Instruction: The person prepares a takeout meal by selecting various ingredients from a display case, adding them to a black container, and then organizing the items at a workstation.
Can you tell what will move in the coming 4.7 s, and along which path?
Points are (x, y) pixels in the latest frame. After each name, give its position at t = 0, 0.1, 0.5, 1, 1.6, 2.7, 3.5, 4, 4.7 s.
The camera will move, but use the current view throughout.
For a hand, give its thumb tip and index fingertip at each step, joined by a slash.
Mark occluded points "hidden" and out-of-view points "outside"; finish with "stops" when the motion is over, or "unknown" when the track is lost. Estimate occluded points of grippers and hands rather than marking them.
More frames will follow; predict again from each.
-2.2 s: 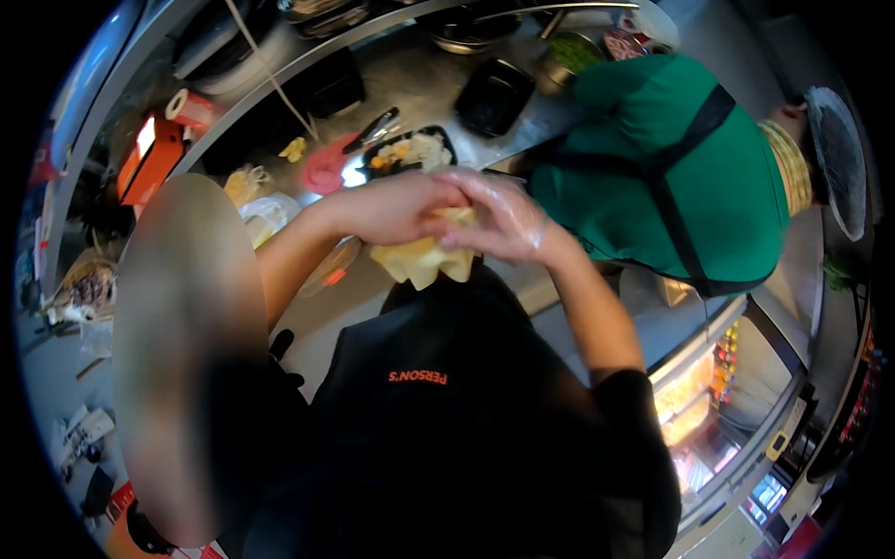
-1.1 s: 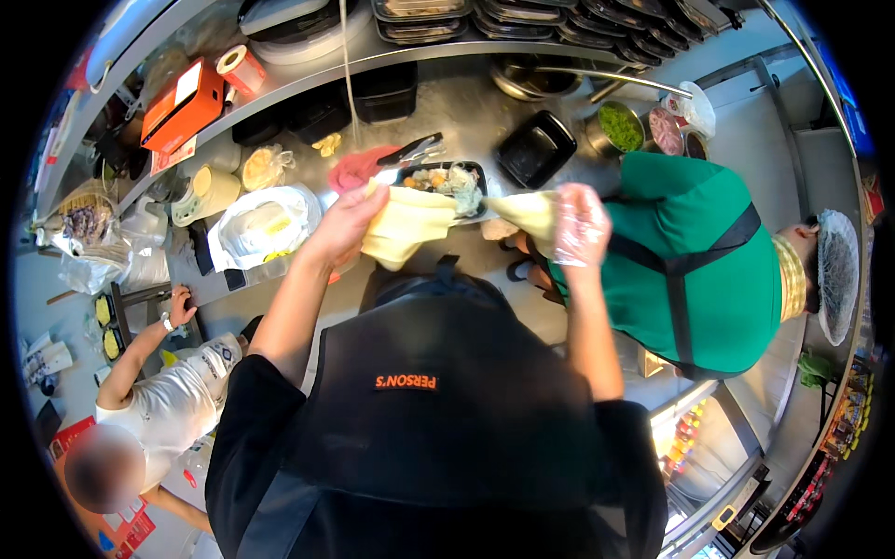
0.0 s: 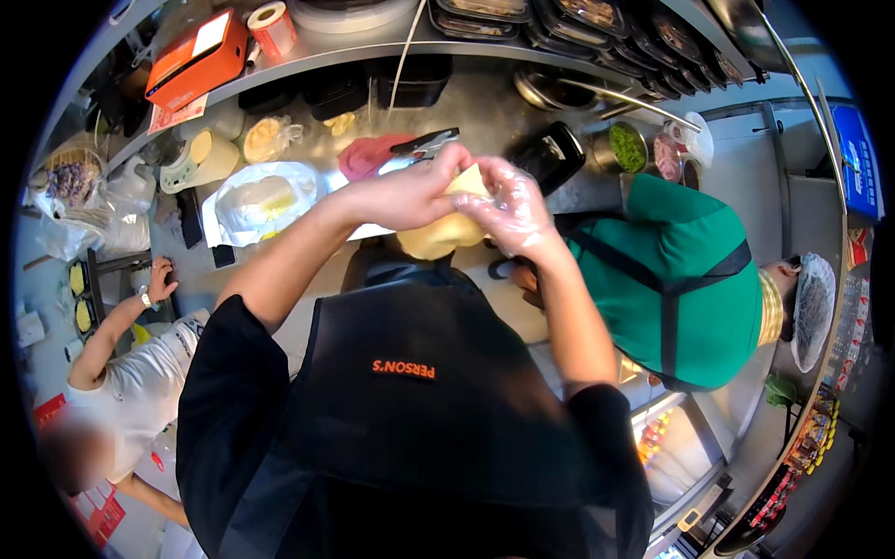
pale yellow tofu skin sheets: (442, 224) (444, 218) (449, 217) (448, 198) (450, 209) (442, 181) (465, 204) (466, 225) (426, 225)
left hand: (467, 203)/(469, 174) (467, 197)/(463, 162) (463, 192)/(453, 198) (439, 144)/(445, 163) (499, 134)/(492, 119) (463, 167)/(465, 130) (471, 119)/(468, 126) (455, 122)/(448, 126) (436, 204)/(435, 199)
right hand: (461, 198)/(464, 180) (462, 193)/(465, 183) (474, 178)/(476, 173) (580, 227)/(590, 215) (471, 175)/(481, 168) (465, 169)/(478, 154) (486, 178)/(499, 171) (468, 226)/(478, 214) (442, 200)/(451, 190)

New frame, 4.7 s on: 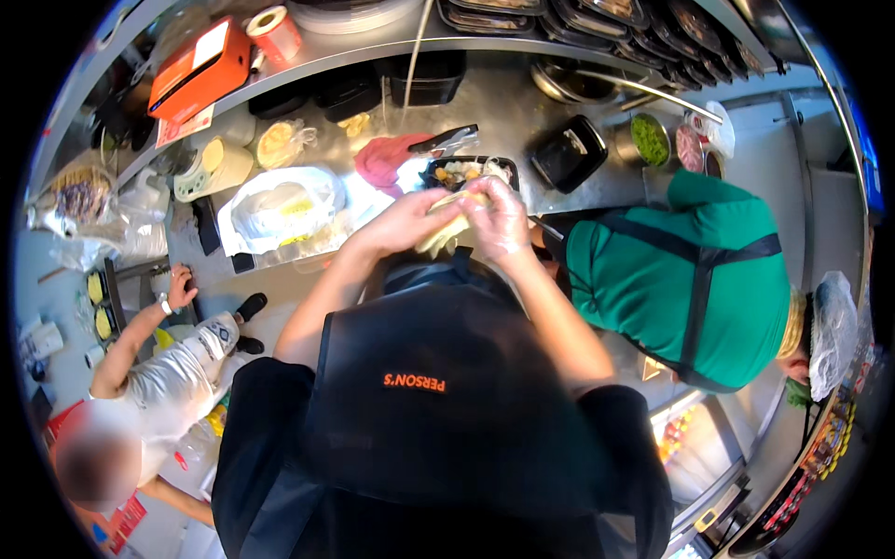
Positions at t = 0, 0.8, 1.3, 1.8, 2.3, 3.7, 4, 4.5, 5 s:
pale yellow tofu skin sheets: (447, 226) (403, 224) (435, 240) (446, 232) (432, 187) (446, 189) (464, 208) (505, 254) (534, 378)
black takeout container with food: (471, 177) (471, 177) (471, 177) (471, 177) (471, 177) (463, 199) (478, 227) (509, 277) (528, 394)
left hand: (456, 204)/(456, 199) (412, 197)/(418, 207) (438, 235)/(442, 221) (453, 223)/(452, 221) (439, 173)/(436, 174) (418, 193)/(417, 187) (430, 188)/(434, 186) (490, 220)/(482, 220) (525, 335)/(518, 338)
right hand: (463, 201)/(471, 189) (465, 184)/(466, 175) (454, 218)/(461, 198) (456, 234)/(458, 227) (500, 194)/(501, 187) (502, 212)/(509, 218) (511, 261)/(516, 266) (525, 331)/(526, 340) (532, 438)/(528, 441)

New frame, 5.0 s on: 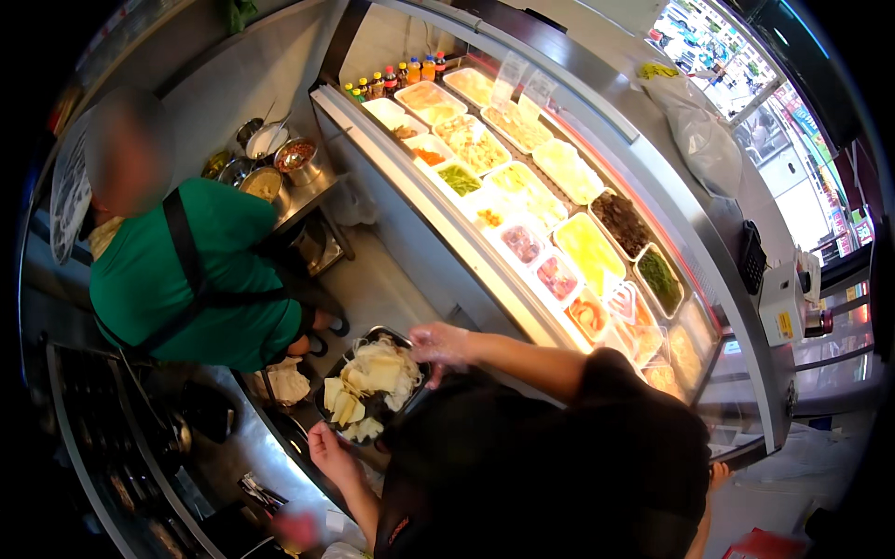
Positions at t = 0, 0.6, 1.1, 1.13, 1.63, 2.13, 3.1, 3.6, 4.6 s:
pale yellow tofu skin sheets: (347, 400) (398, 300) (374, 260) (373, 257) (404, 199) (444, 133) (565, 36) (606, 42) (565, 33)
black takeout container with food: (371, 386) (414, 309) (404, 273) (404, 271) (427, 218) (461, 147) (578, 48) (601, 52) (580, 41)
left hand: (320, 424)/(327, 426) (328, 345)/(338, 341) (341, 271)/(342, 261) (343, 269)/(345, 261) (349, 232)/(355, 227) (402, 130)/(408, 116) (536, 25)/(538, 28) (546, 36)/(542, 30) (531, 17)/(536, 28)
right hand: (412, 357)/(423, 351) (462, 302)/(474, 302) (463, 281)/(477, 287) (463, 281)/(478, 287) (475, 273)/(490, 278) (548, 185)/(552, 185) (633, 69)/(635, 70) (646, 74)/(644, 74) (643, 68)/(640, 79)

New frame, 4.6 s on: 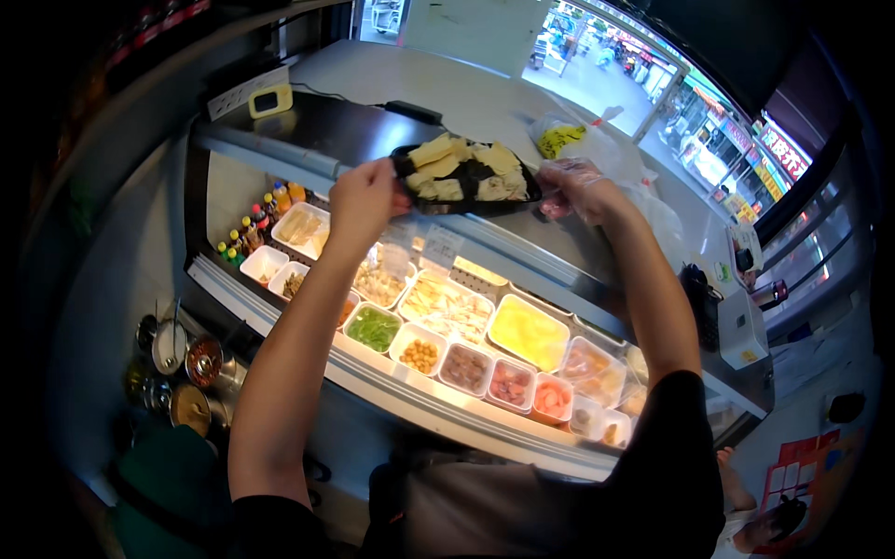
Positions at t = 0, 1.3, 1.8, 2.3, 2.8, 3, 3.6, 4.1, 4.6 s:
clear disposable plastic glove: hidden hidden hidden hidden (345, 540) (334, 554) (343, 526) (363, 537) (364, 528)
left hand: (393, 161)/(402, 167) (371, 532)/(363, 532) (390, 499)/(375, 507) (381, 528)/(383, 534) (336, 546)/(340, 556) (322, 558)/outside (337, 527)/(337, 534) (352, 545)/(353, 551) (373, 535)/(375, 547)
right hand: (544, 170)/(541, 182) (378, 427)/(371, 426) (341, 461)/(338, 452) (370, 504)/(368, 506) (340, 549)/(323, 528) outside/(320, 553) (344, 531)/(324, 524) (388, 544)/(370, 522) (382, 523)/(381, 514)

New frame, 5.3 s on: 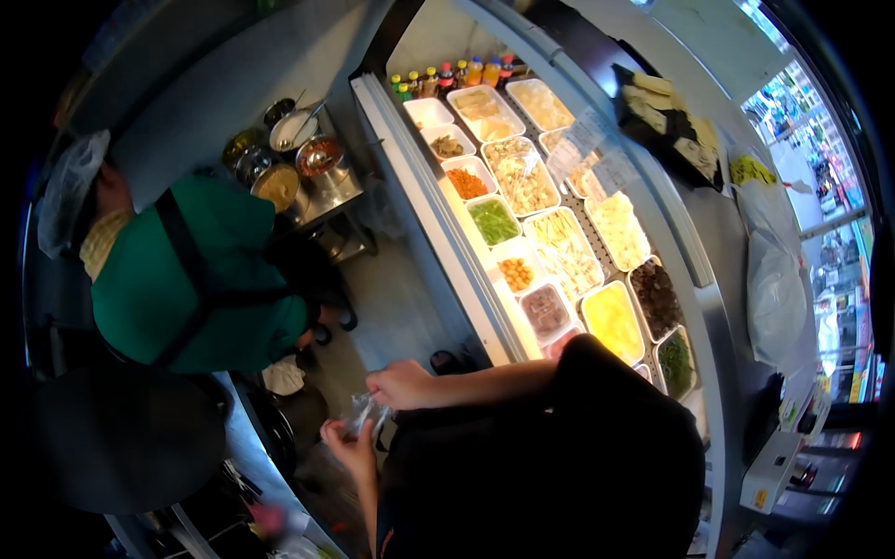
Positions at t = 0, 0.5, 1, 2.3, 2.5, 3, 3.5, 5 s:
clear disposable plastic glove: (362, 415) (360, 455) (301, 504) hidden hidden hidden hidden hidden
left hand: (365, 422)/(345, 427) (346, 461)/(341, 468) (324, 512)/(309, 507) outside outside outside outside outside
right hand: (373, 404)/(375, 395) (378, 456)/(378, 445) (308, 500)/(309, 498) outside/(249, 558) (292, 534)/(292, 528) (279, 505)/(263, 500) (270, 512)/(260, 502) outside

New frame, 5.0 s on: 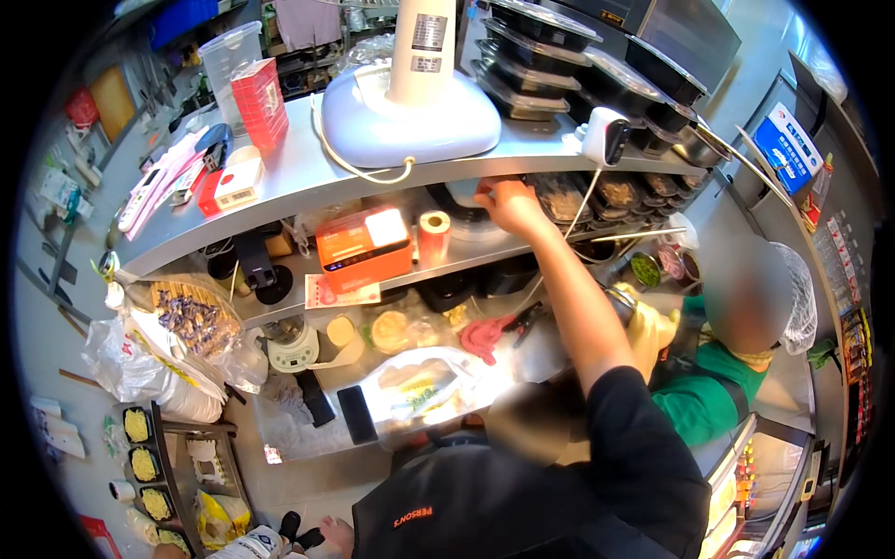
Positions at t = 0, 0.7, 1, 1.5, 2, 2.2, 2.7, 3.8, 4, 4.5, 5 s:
clear plastic lid: (475, 193) (479, 191) (471, 249) (431, 391) (425, 382) (397, 404) (438, 393) (547, 448) (565, 451) (589, 466) (592, 457)
left hand: (336, 516)/(324, 513) (360, 507)/(349, 503) (359, 475)/(353, 469) (351, 387)/(358, 380) (357, 399)/(352, 392) (335, 427)/(324, 421) (355, 424)/(348, 416) (487, 428)/(487, 416) (507, 425)/(505, 421) (555, 441)/(544, 441) (552, 411)/(547, 413)
right hand: (481, 199)/(485, 194) (492, 180)/(485, 168) (492, 300)/(498, 296) (487, 436)/(489, 436) (489, 415)/(492, 405) (495, 383)/(499, 368) (487, 397)/(491, 384) (590, 472)/(594, 470) (606, 473)/(610, 470) (615, 483)/(619, 481) (623, 486)/(627, 486)

